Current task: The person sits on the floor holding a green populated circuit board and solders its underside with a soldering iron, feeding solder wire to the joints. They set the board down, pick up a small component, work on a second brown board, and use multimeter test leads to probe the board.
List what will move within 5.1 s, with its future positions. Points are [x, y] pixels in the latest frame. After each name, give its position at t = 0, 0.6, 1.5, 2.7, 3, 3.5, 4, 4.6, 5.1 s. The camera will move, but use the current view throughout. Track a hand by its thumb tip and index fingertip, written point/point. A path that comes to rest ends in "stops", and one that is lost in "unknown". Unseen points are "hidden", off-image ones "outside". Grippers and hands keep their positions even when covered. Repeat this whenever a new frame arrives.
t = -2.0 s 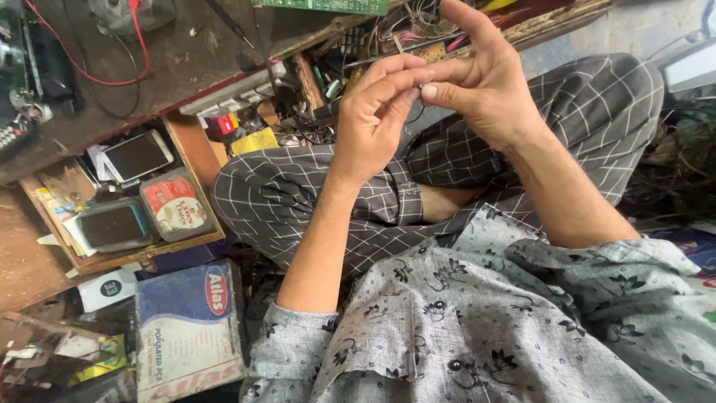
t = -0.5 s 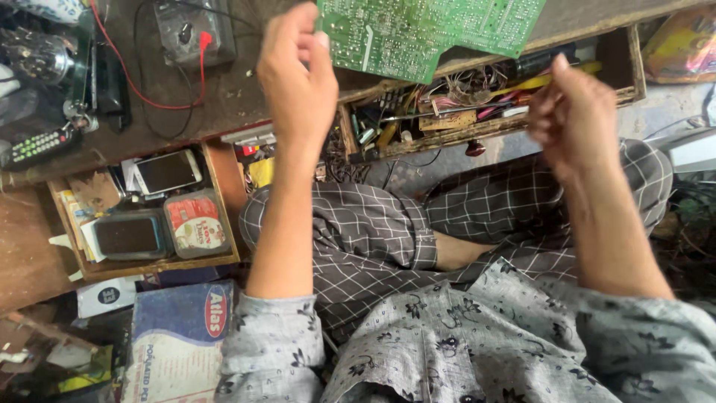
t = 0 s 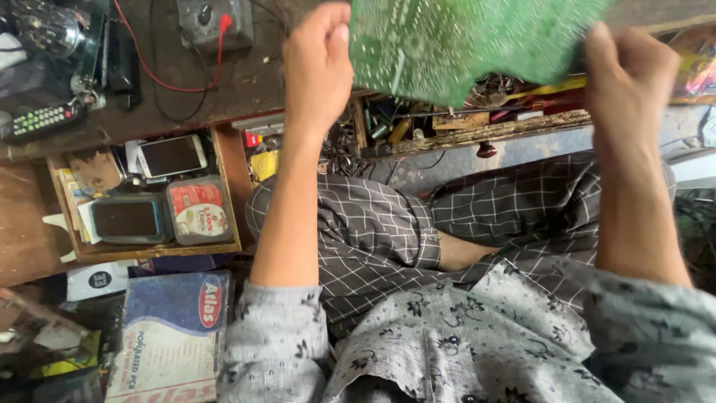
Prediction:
large green and brown circuit board: [464, 39] [458, 79] [317, 74] [286, 85] [281, 80] stops
small electronic component: hidden hidden hidden [416, 114] [408, 103] [394, 97] [362, 88] stops
left hand: [341, 30]/[344, 18] [446, 141]/[402, 80] [293, 92]/[255, 61] [300, 153]/[236, 80] [308, 160]/[243, 92] [307, 159]/[242, 90] [310, 155]/[247, 87] [313, 155]/[254, 88] [316, 156]/[258, 88]
right hand: [598, 35]/[586, 50] [540, 77]/[564, 109] [485, 229]/[474, 225] [428, 118]/[424, 107] [418, 107]/[415, 94] [405, 103]/[401, 90] [371, 90]/[397, 76] [368, 90]/[401, 71] [367, 83]/[401, 67]

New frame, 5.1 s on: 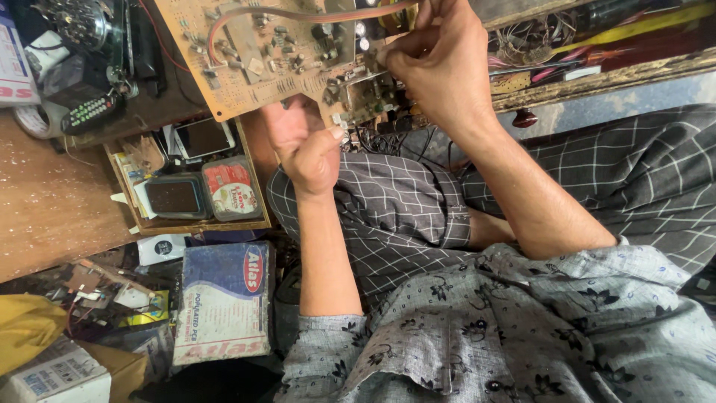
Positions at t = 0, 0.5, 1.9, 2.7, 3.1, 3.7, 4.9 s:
large green and brown circuit board: [293, 53] [295, 54] [296, 47] [296, 52] [358, 42] outside [487, 4]
left hand: [335, 133]/[271, 66] [336, 131]/[274, 63] [315, 125]/[256, 54] [338, 140]/[276, 74] [450, 139]/[414, 101] [529, 68]/[610, 13] [376, 18]/[365, 1]
right hand: [387, 48]/[423, 25] [388, 50]/[420, 30] [376, 142]/[424, 116] [373, 201]/[409, 185] [427, 208]/[483, 156] [690, 32]/outside [525, 38]/[477, 44]

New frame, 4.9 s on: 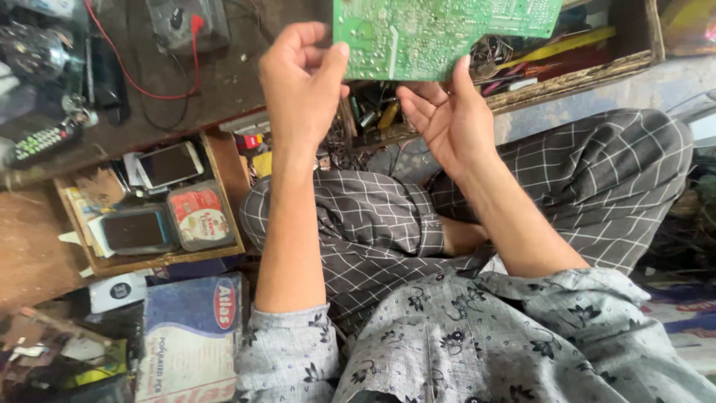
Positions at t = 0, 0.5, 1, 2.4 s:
large green and brown circuit board: [436, 31] [436, 21] [434, 30] [368, 40]
left hand: [339, 44]/[328, 30] [304, 14]/[348, 10] [333, 20]/[364, 8] [297, 13]/[318, 3]
right hand: [471, 60]/[430, 68] [476, 62]/[425, 67] [473, 67]/[421, 72] [567, 118]/[569, 113]

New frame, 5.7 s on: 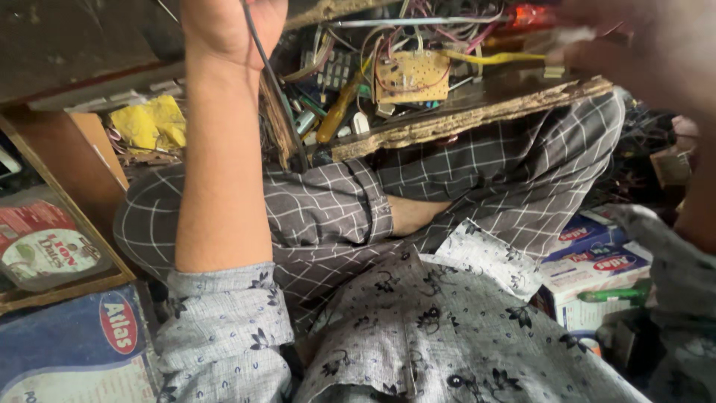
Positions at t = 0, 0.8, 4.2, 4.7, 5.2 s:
yellow-handled screwdriver: [341, 106] [341, 106] [341, 106] [341, 106] [325, 118]
right hand: [557, 46]/[554, 19] [529, 64]/[531, 55] [507, 57]/[496, 52] [464, 76]/[441, 83] [370, 111]/[354, 96]

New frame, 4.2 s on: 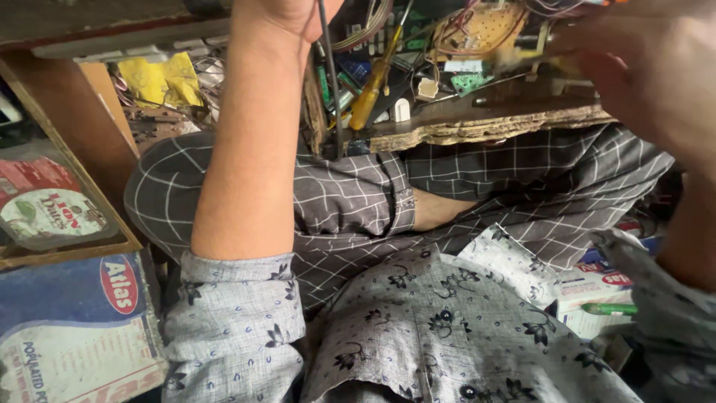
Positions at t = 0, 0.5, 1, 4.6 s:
yellow-handled screwdriver: [373, 87] [373, 87] [358, 96] hidden
right hand: [567, 51]/[556, 43] [519, 69]/[491, 73] [404, 93]/[388, 74] outside

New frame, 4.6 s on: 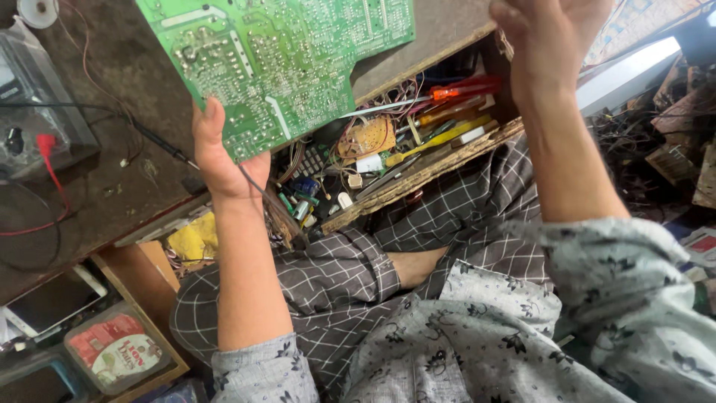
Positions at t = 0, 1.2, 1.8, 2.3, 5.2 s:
large green and brown circuit board: [280, 56] [316, 82] [316, 82] [316, 80] [293, 50]
left hand: [210, 104]/[215, 59] [257, 85]/[259, 52] [260, 89]/[260, 49] [259, 87]/[260, 48] [235, 100]/[238, 54]
right hand: outside [379, 107]/[380, 97] [373, 98]/[368, 97] [378, 99]/[373, 94] unknown

